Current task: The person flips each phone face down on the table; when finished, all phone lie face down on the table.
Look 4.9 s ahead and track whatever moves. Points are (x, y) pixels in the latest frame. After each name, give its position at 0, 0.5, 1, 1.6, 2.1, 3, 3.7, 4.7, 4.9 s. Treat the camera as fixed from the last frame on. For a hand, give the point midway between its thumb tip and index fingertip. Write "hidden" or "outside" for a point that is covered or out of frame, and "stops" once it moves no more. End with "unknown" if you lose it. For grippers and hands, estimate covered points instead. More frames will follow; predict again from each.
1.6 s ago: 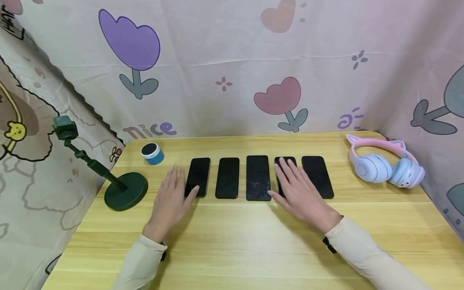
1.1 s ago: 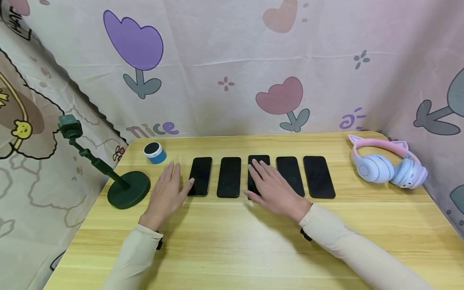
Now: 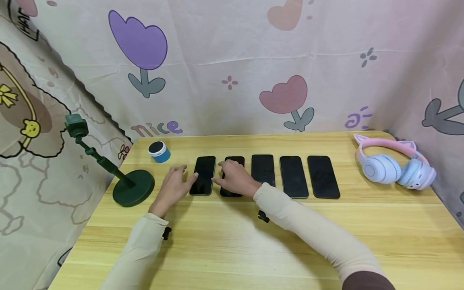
left hand: (185, 170) (187, 173) (189, 177) (189, 179) (187, 178) (182, 175) (181, 170) (188, 170) (189, 169)
right hand: (210, 174) (206, 178) (206, 181) (204, 181) (202, 181) (200, 175) (194, 177) (191, 169) (191, 169)

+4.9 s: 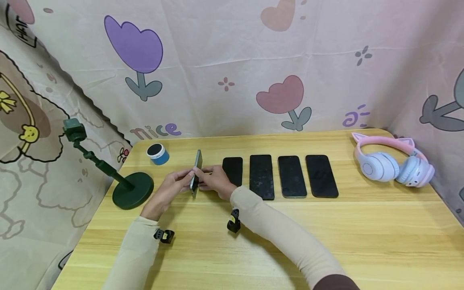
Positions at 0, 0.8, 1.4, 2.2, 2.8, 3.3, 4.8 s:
left hand: (187, 171) (193, 175) (195, 178) (192, 180) (190, 179) (196, 175) (216, 180)
right hand: (189, 170) (195, 171) (201, 173) (203, 187) (204, 182) (213, 176) (236, 180)

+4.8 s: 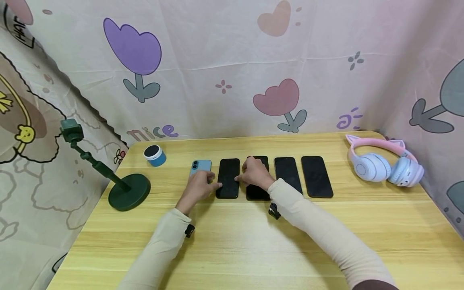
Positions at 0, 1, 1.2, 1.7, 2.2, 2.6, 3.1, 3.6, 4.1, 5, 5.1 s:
left hand: (213, 180) (216, 182) (216, 182) (214, 180) (211, 179) (209, 178) (209, 176) (210, 174) (214, 172) (218, 172) (218, 172)
right hand: (234, 180) (229, 178) (230, 178) (228, 176) (227, 175) (225, 175) (223, 175) (222, 175) (220, 173) (218, 169) (218, 168)

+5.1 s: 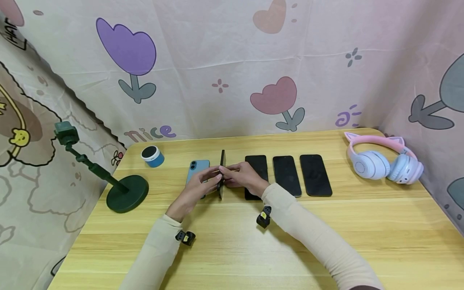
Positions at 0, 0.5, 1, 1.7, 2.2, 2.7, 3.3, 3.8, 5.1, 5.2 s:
left hand: (216, 172) (218, 173) (220, 173) (222, 175) (222, 180) (221, 184) (222, 185) (222, 184) (245, 188) (246, 188)
right hand: (216, 168) (217, 168) (219, 169) (222, 169) (224, 173) (224, 177) (225, 178) (228, 178) (262, 176) (261, 177)

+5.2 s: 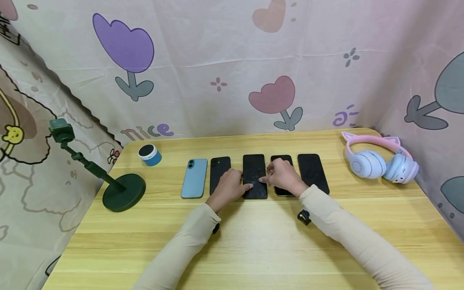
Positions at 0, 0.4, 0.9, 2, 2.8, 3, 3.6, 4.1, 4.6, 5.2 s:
left hand: (244, 187) (244, 187) (244, 181) (238, 178) (236, 176) (236, 175) (237, 172) (240, 171) (242, 171) (244, 171)
right hand: (259, 176) (257, 180) (257, 182) (254, 181) (249, 176) (249, 174) (248, 173) (246, 172) (245, 171) (242, 169)

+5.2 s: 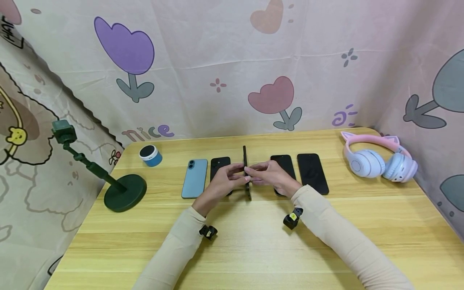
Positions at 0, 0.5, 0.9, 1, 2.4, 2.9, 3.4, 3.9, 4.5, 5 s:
left hand: (243, 171) (244, 171) (246, 172) (245, 173) (248, 182) (246, 187) (245, 186) (251, 180) (264, 176) (268, 182)
right hand: (242, 169) (242, 169) (243, 168) (243, 168) (251, 170) (252, 174) (252, 176) (261, 173) (282, 170) (288, 172)

